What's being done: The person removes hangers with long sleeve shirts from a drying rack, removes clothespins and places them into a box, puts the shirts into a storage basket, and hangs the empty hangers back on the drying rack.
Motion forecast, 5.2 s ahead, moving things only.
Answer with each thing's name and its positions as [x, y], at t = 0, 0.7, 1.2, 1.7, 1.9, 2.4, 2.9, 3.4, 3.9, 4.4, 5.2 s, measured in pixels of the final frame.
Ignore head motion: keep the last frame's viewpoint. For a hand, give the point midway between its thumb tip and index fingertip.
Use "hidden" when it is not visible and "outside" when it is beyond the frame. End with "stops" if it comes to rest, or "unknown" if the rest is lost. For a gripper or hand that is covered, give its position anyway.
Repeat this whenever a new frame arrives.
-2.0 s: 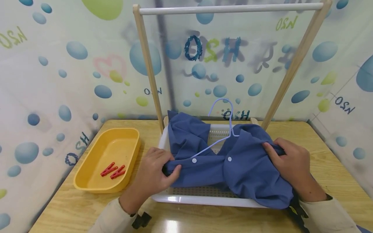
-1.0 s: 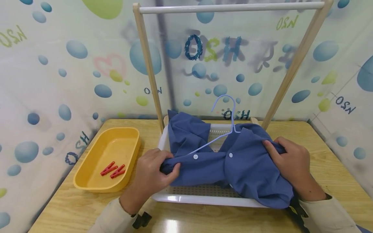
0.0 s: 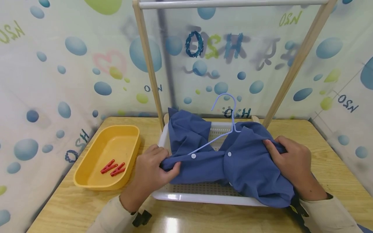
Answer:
light blue wire hanger: [234, 129] [236, 126] [236, 125] [237, 125] [237, 124] [238, 124] [238, 124] [240, 122] [238, 122] [236, 122] [228, 123]
left hand: [170, 162] [170, 160] [170, 159] [167, 156] [167, 156] [167, 155] [168, 155] [169, 155] [169, 152] [164, 149] [161, 147]
right hand: [268, 144] [268, 144] [269, 144] [269, 144] [269, 144] [270, 144] [270, 144] [269, 145] [267, 145] [265, 144] [258, 147]

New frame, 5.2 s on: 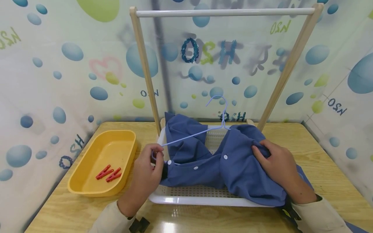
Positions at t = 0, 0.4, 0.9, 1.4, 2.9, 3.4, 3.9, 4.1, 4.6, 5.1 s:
light blue wire hanger: [223, 126] [222, 127] [221, 128] [221, 128] [214, 126] [213, 125] stops
left hand: [158, 151] [158, 148] [161, 150] [162, 150] [152, 145] [150, 143] [149, 142] stops

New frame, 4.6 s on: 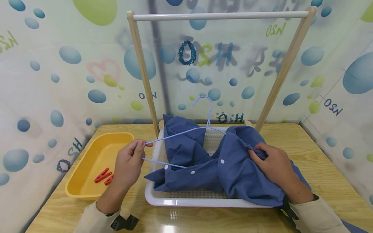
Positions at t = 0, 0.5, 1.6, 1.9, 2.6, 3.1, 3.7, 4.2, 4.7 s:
light blue wire hanger: [209, 126] [208, 126] [206, 125] [205, 124] [203, 123] [201, 122] [196, 119] [185, 116] [177, 111]
left hand: [145, 143] [144, 143] [141, 141] [139, 140] [137, 140] [135, 139] [131, 137] [119, 133] [109, 131]

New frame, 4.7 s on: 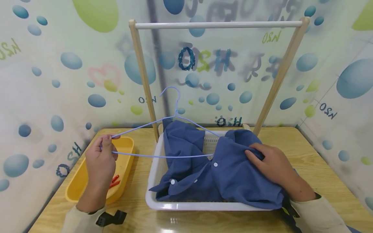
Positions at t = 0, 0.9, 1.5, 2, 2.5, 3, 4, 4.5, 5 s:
light blue wire hanger: [177, 115] [169, 108] [182, 112] [193, 117] [213, 124] [240, 110] [244, 110] [243, 108] [260, 99]
left hand: [111, 135] [104, 134] [111, 136] [121, 140] [141, 142] [155, 132] [172, 134] [169, 129] [176, 133]
right hand: [244, 151] [244, 151] [247, 142] [243, 148] [251, 154] [273, 152] [274, 150] [274, 149] [283, 144]

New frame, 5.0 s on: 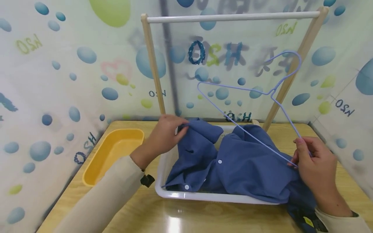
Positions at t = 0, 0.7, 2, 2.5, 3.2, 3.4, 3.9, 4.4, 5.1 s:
blue long sleeve shirt: [231, 166] [238, 168] [238, 168] [238, 168] [239, 168] [239, 168] [240, 168] [250, 176] [253, 178]
light blue wire hanger: [271, 95] [271, 94] [271, 95] [268, 96] [274, 94] [273, 94] [278, 92] [288, 87] [290, 87]
left hand: [185, 127] [188, 160] [196, 127] [190, 127] [196, 136] [196, 145] [209, 153] [264, 156] [269, 162]
right hand: [293, 141] [295, 139] [296, 138] [294, 139] [298, 138] [297, 138] [302, 137] [312, 135] [314, 134]

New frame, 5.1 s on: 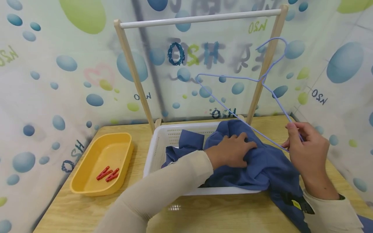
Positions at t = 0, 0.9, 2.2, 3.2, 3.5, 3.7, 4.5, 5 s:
blue long sleeve shirt: [236, 171] [239, 167] [224, 146] [212, 156] [213, 162] [213, 164] stops
light blue wire hanger: [261, 82] [262, 81] [274, 76] [274, 76] [271, 77] [269, 77] [261, 82] [261, 83]
left hand: [249, 154] [247, 151] [201, 115] [180, 129] [183, 150] [184, 159] [186, 170] [187, 171]
right hand: [285, 125] [287, 125] [293, 124] [293, 125] [292, 125] [291, 125] [286, 126] [285, 126]

